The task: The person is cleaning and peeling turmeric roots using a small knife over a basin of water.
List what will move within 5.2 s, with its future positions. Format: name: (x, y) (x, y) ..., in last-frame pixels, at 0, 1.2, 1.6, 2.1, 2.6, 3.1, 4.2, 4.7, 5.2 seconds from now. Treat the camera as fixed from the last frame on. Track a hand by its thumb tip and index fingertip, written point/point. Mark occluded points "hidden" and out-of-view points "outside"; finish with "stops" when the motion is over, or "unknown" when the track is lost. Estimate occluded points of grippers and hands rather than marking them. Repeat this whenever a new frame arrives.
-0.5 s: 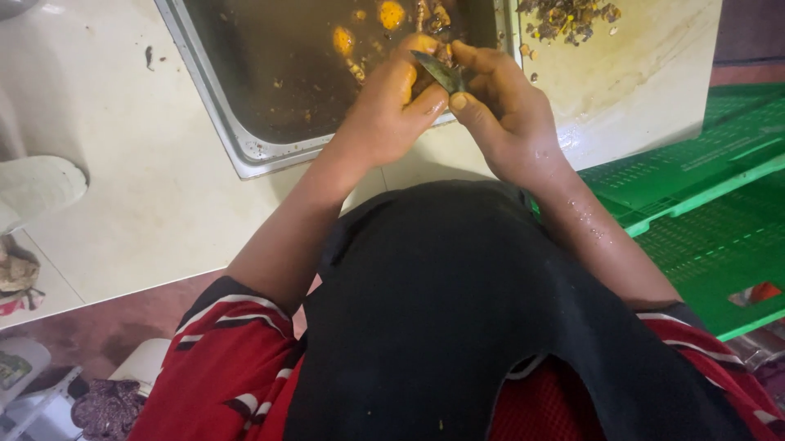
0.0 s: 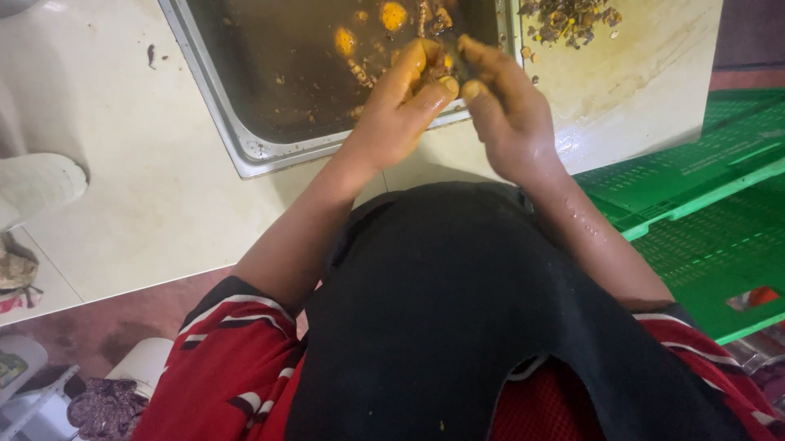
small knife with dark handle: (462, 74) (462, 92) (463, 84) (511, 88) (500, 75) (452, 114) (454, 97) (554, 75) (506, 68)
partly peeled turmeric root: (439, 66) (435, 55) (430, 53) (441, 66) (432, 69) (441, 73) (438, 74) (439, 72) (433, 54)
left hand: (450, 85)/(449, 74) (428, 46)/(425, 39) (435, 51)/(424, 48) (451, 77)/(446, 48) (424, 32)/(449, 47) (446, 16)/(460, 43) (437, 24)/(456, 32) (431, 20)/(461, 40) (420, 7)/(470, 22)
right hand: (474, 85)/(472, 41) (467, 106)/(463, 48) (469, 99)/(465, 49) (506, 73)/(508, 37) (496, 94)/(497, 43) (457, 129)/(455, 58) (460, 110)/(455, 64) (555, 58)/(591, 1) (502, 84)/(515, 18)

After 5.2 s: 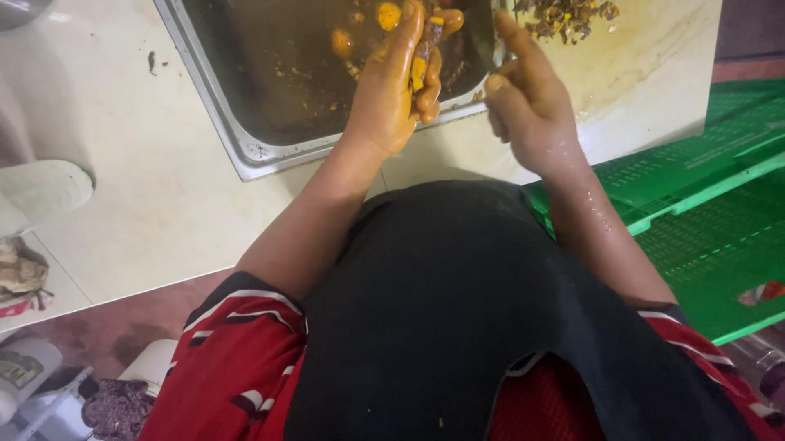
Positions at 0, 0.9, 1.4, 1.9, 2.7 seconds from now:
small knife with dark handle: (499, 66) (446, 114) (445, 110) (506, 61) (452, 93)
partly peeled turmeric root: (424, 54) (426, 69) (427, 73) (426, 66) (424, 81)
left hand: (409, 7)/(461, 20) (420, 16)/(427, 37) (423, 19)/(427, 52) (405, 15)/(441, 24) (421, 13)/(439, 33)
right hand: (495, 82)/(507, 15) (449, 129)/(445, 66) (450, 120)/(440, 70) (511, 77)/(511, 20) (458, 108)/(460, 34)

